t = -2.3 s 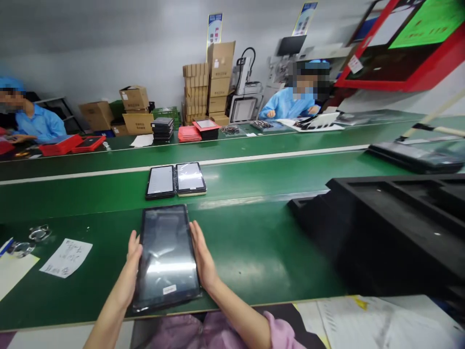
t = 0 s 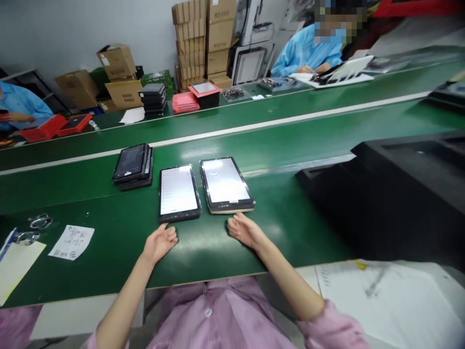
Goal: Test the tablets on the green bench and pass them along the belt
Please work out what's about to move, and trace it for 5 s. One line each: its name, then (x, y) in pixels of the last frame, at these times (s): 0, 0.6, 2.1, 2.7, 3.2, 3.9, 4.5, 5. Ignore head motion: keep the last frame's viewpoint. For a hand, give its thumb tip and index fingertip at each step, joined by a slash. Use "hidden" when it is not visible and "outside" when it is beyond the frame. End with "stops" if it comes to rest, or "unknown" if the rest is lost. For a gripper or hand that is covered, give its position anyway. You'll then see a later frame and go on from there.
black tablet on dark pad: (179, 191) (174, 231) (174, 224) (173, 225) (178, 232) (197, 227) (198, 227) (196, 231)
black tablet on beige-edged pad: (225, 182) (228, 216) (222, 215) (225, 217) (222, 219) (228, 218) (231, 218) (234, 218)
left hand: (167, 227)/(167, 228) (148, 260)/(146, 245) (155, 257)/(151, 233) (156, 250)/(149, 226) (177, 223)/(175, 204) (184, 218)/(180, 215) (176, 193)/(178, 191) (188, 186)/(184, 199)
right hand: (231, 217)/(236, 219) (214, 249)/(209, 233) (231, 230)/(228, 216) (237, 216)/(238, 198) (232, 184)/(223, 179) (236, 181)/(223, 186) (236, 181)/(225, 181) (246, 176)/(233, 175)

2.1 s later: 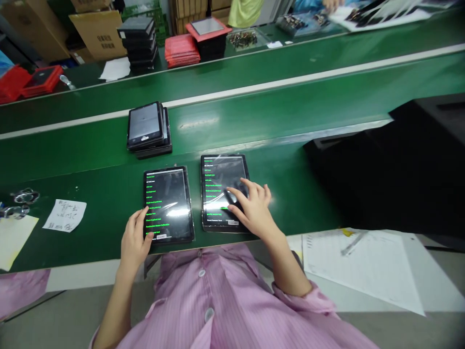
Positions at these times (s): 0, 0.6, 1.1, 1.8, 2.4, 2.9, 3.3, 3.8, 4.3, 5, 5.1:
black tablet on dark pad: (167, 205) (167, 205) (167, 208) (172, 210) (174, 208) (170, 210) (168, 215) (166, 214) (167, 216) (162, 216) (162, 214)
left hand: (152, 230)/(147, 208) (152, 224)/(144, 200) (173, 198)/(170, 177) (181, 192)/(176, 189) (171, 166)/(173, 164) (185, 158)/(181, 172) (182, 153)/(171, 171) (175, 161)/(167, 174) (188, 174)/(190, 156) (164, 175)/(162, 172) (164, 175)/(162, 170)
right hand: (229, 203)/(228, 189) (237, 188)/(239, 170) (235, 154)/(224, 149) (239, 151)/(224, 157) (239, 151)/(226, 151) (251, 145)/(235, 145) (239, 147)/(228, 148) (235, 148)/(229, 160) unknown

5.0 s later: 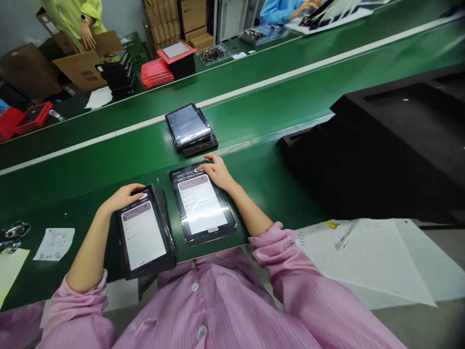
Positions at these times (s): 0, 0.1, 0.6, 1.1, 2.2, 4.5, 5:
left hand: (145, 191)/(146, 188) (145, 191)/(146, 186) (136, 201)/(143, 193) (141, 225)/(149, 218) (155, 209)/(158, 197) unknown
right hand: (205, 164)/(197, 169) (208, 163)/(199, 164) (211, 163)/(211, 152) (219, 192)/(210, 191) (214, 180)/(213, 173) unknown

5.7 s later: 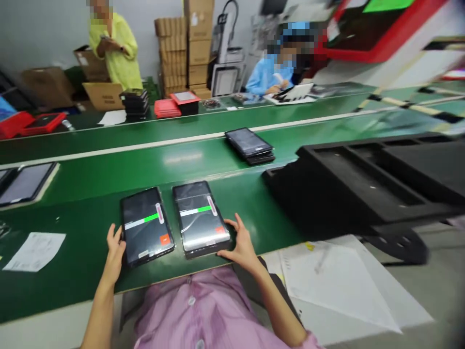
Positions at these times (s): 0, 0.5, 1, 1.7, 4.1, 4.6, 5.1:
black tablet on beige-edged pad: (201, 216) (202, 216) (200, 214) (201, 214) (189, 215) (157, 221) (138, 225)
left hand: (125, 237)/(113, 224) (129, 237)/(119, 222) (134, 244)/(123, 223) (158, 206)/(159, 194) (178, 211)/(175, 191) (114, 226)/(128, 213) unknown
right hand: (216, 249)/(236, 214) (218, 247)/(233, 217) (224, 240)/(227, 215) (210, 190)/(208, 186) (205, 194)/(199, 209) (180, 194)/(177, 206) (177, 200)/(177, 206)

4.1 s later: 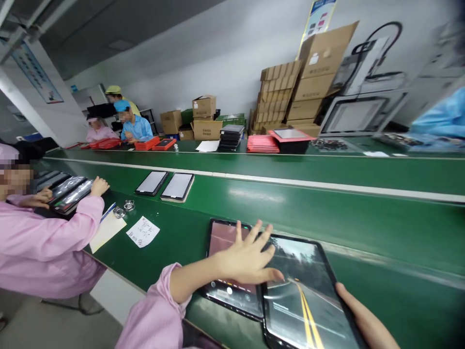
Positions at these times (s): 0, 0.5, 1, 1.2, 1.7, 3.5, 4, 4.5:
black tablet on dark pad: (234, 269) (215, 259) hidden hidden hidden hidden hidden hidden
black tablet on beige-edged pad: (305, 296) (260, 276) (250, 270) (244, 267) (269, 225) (407, 216) stops
black tablet on dark pad: (152, 182) (152, 182) (152, 182) (152, 182) (152, 182) (152, 182) (152, 182) (192, 180)
black tablet on beige-edged pad: (178, 186) (178, 186) (178, 186) (178, 186) (178, 186) (210, 186) (216, 187) (222, 187)
left hand: (286, 278)/(275, 245) (198, 245)/(205, 237) unknown
right hand: (328, 274)/(310, 290) (284, 253)/(272, 265) (272, 256)/(264, 261) (296, 283)/(288, 300) (312, 289)/(299, 286) unknown

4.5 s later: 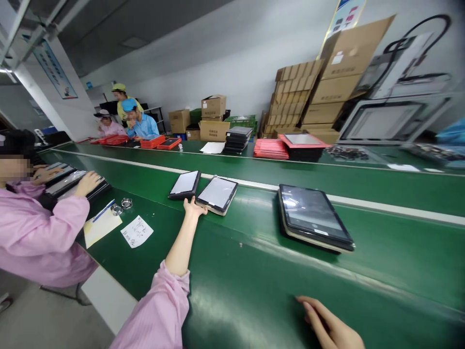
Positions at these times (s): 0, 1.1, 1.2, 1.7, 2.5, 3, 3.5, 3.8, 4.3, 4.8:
black tablet on dark pad: (185, 183) (219, 223) (221, 229) (222, 260) (217, 267) (212, 271) (200, 280) (202, 282) stops
black tablet on beige-edged pad: (217, 193) (267, 238) (271, 247) (303, 320) outside outside outside outside outside outside
left hand: (186, 199)/(196, 197) (237, 255)/(242, 251) (238, 266)/(244, 264) outside/(234, 327) (215, 212)/(233, 218) (208, 214)/(226, 221) (191, 236)/(193, 223) (194, 261)/(187, 229) (188, 271)/(191, 234) (189, 271)/(191, 234)
right hand: (302, 306)/(296, 303) (323, 302)/(315, 293) (323, 300)/(312, 291) outside outside outside outside/(279, 348) outside outside outside

